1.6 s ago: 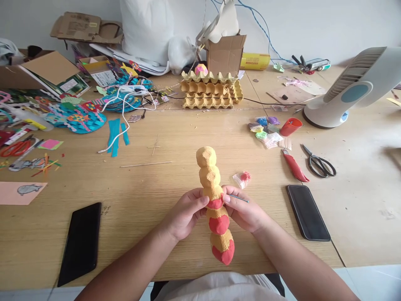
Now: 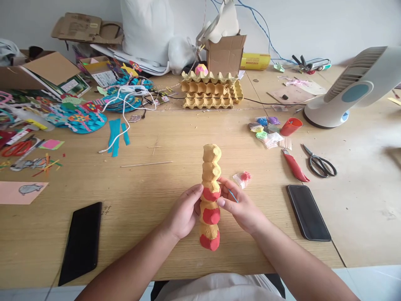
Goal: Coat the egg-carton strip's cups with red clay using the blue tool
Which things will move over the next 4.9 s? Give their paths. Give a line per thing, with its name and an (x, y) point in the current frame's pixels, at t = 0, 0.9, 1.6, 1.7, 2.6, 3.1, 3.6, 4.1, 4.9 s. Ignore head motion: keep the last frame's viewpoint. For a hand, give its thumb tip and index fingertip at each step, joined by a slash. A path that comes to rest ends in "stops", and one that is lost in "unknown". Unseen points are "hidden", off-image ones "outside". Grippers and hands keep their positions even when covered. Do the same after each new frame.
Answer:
left hand: (203, 185)/(214, 188) (205, 184)/(217, 190) (212, 195)/(214, 198) (211, 194)/(214, 196) (207, 190)/(217, 194) (206, 186)/(217, 191) (205, 188)/(215, 191) (209, 194)/(214, 197) (211, 198)/(217, 197)
right hand: (216, 198)/(213, 179) (219, 196)/(216, 185) (215, 199)/(214, 185) (216, 199)/(214, 186) (222, 190)/(216, 187) (221, 195)/(216, 185) (223, 194)/(217, 186) (222, 194)/(215, 186) (220, 196)/(215, 187)

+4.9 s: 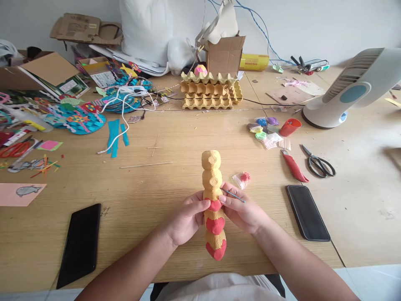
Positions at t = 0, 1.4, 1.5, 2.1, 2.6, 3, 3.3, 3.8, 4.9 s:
left hand: (211, 199)/(217, 198) (209, 194)/(217, 194) (206, 190)/(220, 194) (204, 186)/(219, 192) (205, 188)/(219, 194) (204, 189)/(217, 195) (210, 198)/(217, 194) stops
right hand: (219, 197)/(215, 188) (216, 198)/(213, 187) (214, 203)/(212, 186) (213, 204)/(212, 188) (218, 200)/(215, 189) (222, 194)/(216, 190) (219, 198)/(216, 189) stops

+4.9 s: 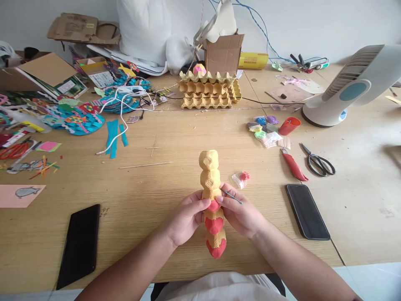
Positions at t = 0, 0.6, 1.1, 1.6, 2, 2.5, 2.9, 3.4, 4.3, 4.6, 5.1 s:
thin blue sculpting tool: (232, 196) (231, 196) (230, 195) (232, 198) (237, 199) (238, 200) stops
left hand: (211, 199)/(217, 195) (206, 193)/(215, 194) (200, 187)/(215, 190) (200, 188)/(216, 193) (205, 193)/(214, 197) (211, 200)/(208, 204) (211, 201)/(207, 202) (207, 198)/(208, 201) (211, 202)/(206, 207) (205, 201)/(208, 202) (209, 204)/(205, 205)
right hand: (217, 197)/(213, 187) (218, 194)/(213, 184) (217, 192)/(214, 190) (219, 191)/(216, 198) (220, 191)/(217, 200) (220, 190)/(222, 201) (216, 194)/(218, 204) (219, 191)/(217, 201) (212, 206)/(217, 203) (222, 195)/(218, 201) (217, 197)/(220, 206)

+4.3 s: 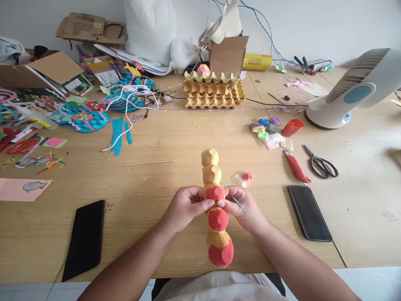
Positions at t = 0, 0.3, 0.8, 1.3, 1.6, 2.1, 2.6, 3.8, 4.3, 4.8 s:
left hand: (215, 201)/(208, 205) (209, 199)/(211, 200) (212, 203)/(207, 203) (213, 203)/(208, 202) (213, 203)/(207, 201) (211, 197)/(215, 197) (212, 199)/(215, 198) (214, 201)/(217, 199) (210, 200)/(215, 202) (212, 204)/(217, 206)
right hand: (216, 204)/(219, 202) (226, 194)/(221, 200) (221, 196)/(223, 205) (219, 196)/(223, 205) (219, 196)/(222, 206) (226, 191)/(223, 200) (222, 197)/(221, 200) (222, 200)/(220, 199) (228, 198)/(220, 200) (226, 201)/(220, 201)

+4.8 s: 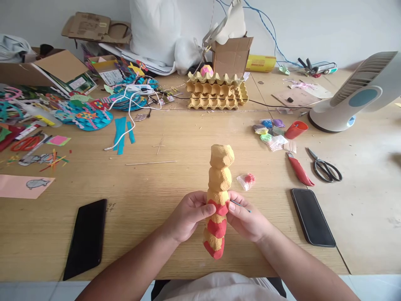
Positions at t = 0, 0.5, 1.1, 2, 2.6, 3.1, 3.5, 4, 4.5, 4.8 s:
left hand: (215, 206)/(219, 208) (217, 206)/(221, 208) (217, 209)/(220, 208) (211, 198)/(217, 204) (210, 195)/(214, 202) (211, 195)/(214, 206) (214, 198)/(213, 208) (214, 198)/(212, 208) (210, 190)/(218, 202) (216, 199)/(218, 201)
right hand: (229, 204)/(223, 203) (225, 206)/(223, 206) (227, 204)/(223, 205) (224, 206)/(221, 204) (226, 200)/(220, 204) (228, 196)/(223, 206) (224, 202)/(225, 209) (224, 200)/(225, 210) (227, 191)/(221, 201) (222, 200)/(223, 206)

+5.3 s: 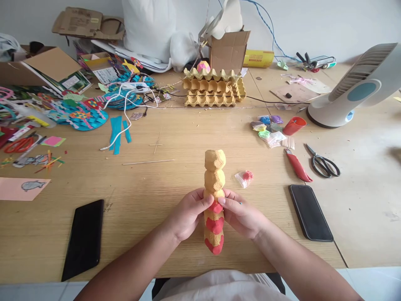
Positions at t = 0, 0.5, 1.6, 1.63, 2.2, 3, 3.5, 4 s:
yellow egg-carton strip with red clay: (214, 205) (218, 205) (216, 195) (216, 195) (216, 199) stops
thin blue sculpting tool: (236, 199) hidden (242, 196) (242, 196) (243, 203) (242, 203) (258, 189) (261, 201)
left hand: (213, 195)/(218, 200) (214, 194)/(216, 202) (202, 183)/(216, 189) (203, 184)/(216, 189) (209, 187)/(221, 193) (199, 182)/(220, 192) (209, 199)/(214, 192) (208, 197)/(214, 196)
right hand: (219, 197)/(221, 201) (220, 196)/(220, 200) (226, 188)/(223, 196) (226, 187)/(223, 197) (216, 202)/(225, 208) (221, 196)/(222, 208) (246, 178)/(241, 181) (246, 196)/(243, 200)

